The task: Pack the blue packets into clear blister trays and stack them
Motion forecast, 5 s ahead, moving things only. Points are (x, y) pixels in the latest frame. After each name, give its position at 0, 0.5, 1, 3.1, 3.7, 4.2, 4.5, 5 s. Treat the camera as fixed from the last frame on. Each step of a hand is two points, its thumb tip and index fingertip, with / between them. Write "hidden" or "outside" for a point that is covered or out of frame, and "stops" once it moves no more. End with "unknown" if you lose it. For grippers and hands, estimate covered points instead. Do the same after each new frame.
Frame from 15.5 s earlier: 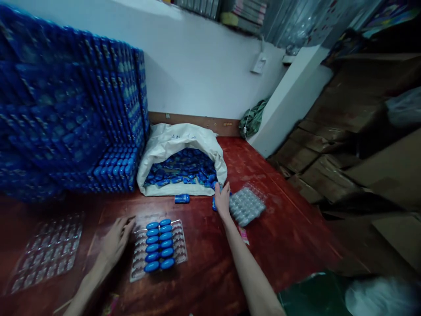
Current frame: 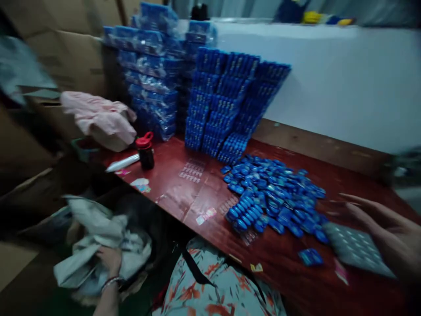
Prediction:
heap of blue packets: (276, 193) (276, 193) (276, 193) (272, 189) (276, 191) (290, 179) stops
partly filled clear blister tray: (243, 216) (243, 216) (243, 216) (243, 216) (243, 216) (251, 221) (255, 225) (255, 225)
blue packet: (310, 257) (310, 257) (313, 226) hidden hidden hidden hidden hidden

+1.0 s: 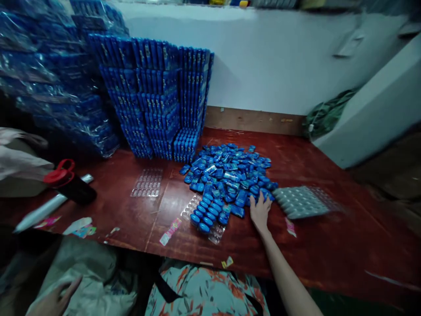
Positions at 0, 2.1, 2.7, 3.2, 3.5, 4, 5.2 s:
partly filled clear blister tray: (207, 216) (207, 216) (207, 216) (209, 220) (213, 224) stops
left hand: (85, 277)/(90, 280) (220, 139)/(216, 137) (221, 146)/(219, 144) (190, 219)/(192, 211) (185, 210)/(185, 207) (195, 202)/(202, 192) (194, 197)/(194, 196)

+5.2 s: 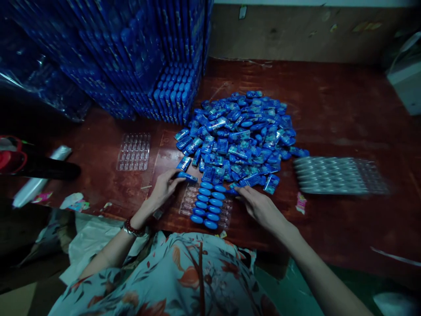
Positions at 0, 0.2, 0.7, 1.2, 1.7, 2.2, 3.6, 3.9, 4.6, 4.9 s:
blue packet: (187, 177) (189, 179) (195, 181) (189, 180) (166, 161) (205, 187) hidden hidden hidden hidden
blue packet: (185, 163) (185, 163) (185, 163) (185, 163) (185, 163) (185, 163) (185, 163) (184, 165) (189, 185) (193, 185)
left hand: (184, 178)/(185, 175) (184, 180)/(187, 177) (187, 183)/(195, 184) (183, 179)/(187, 178) (159, 160)/(160, 158) (198, 184)/(203, 180) (174, 157)/(174, 154) (184, 173)/(181, 158) (184, 188)/(189, 184) (181, 188)/(190, 184)
right hand: (246, 199)/(232, 190) (248, 200)/(229, 192) (239, 196)/(225, 191) (239, 195)/(225, 186) (229, 196)/(224, 184) (213, 195)/(219, 207) unknown

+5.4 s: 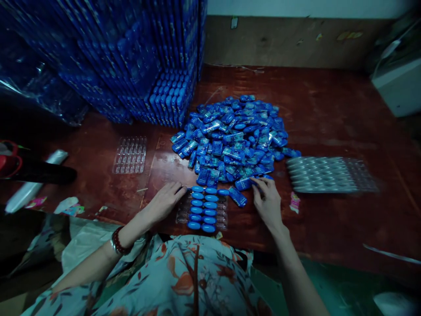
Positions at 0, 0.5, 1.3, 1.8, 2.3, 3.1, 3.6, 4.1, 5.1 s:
blue packet: (244, 183) (246, 183) (237, 206) (227, 205) (225, 203) (222, 203) hidden hidden hidden
blue packet: hidden hidden (202, 177) (202, 177) (202, 172) (180, 199) (190, 197) (185, 194) (188, 196)
left hand: (179, 194)/(187, 192) (184, 193)/(189, 194) (182, 189)/(188, 190) (187, 192)/(191, 189) (204, 178)/(196, 177) (172, 205)/(178, 198) (185, 204)/(189, 205) (177, 196)/(186, 191) (184, 202)/(191, 196)
right hand: (255, 185)/(248, 178) (248, 186)/(237, 180) (243, 209)/(245, 203) (237, 214)/(229, 202) (231, 210)/(225, 200) (233, 211)/(220, 202) (229, 206)/(217, 199) (232, 210)/(219, 197) (232, 210)/(217, 197)

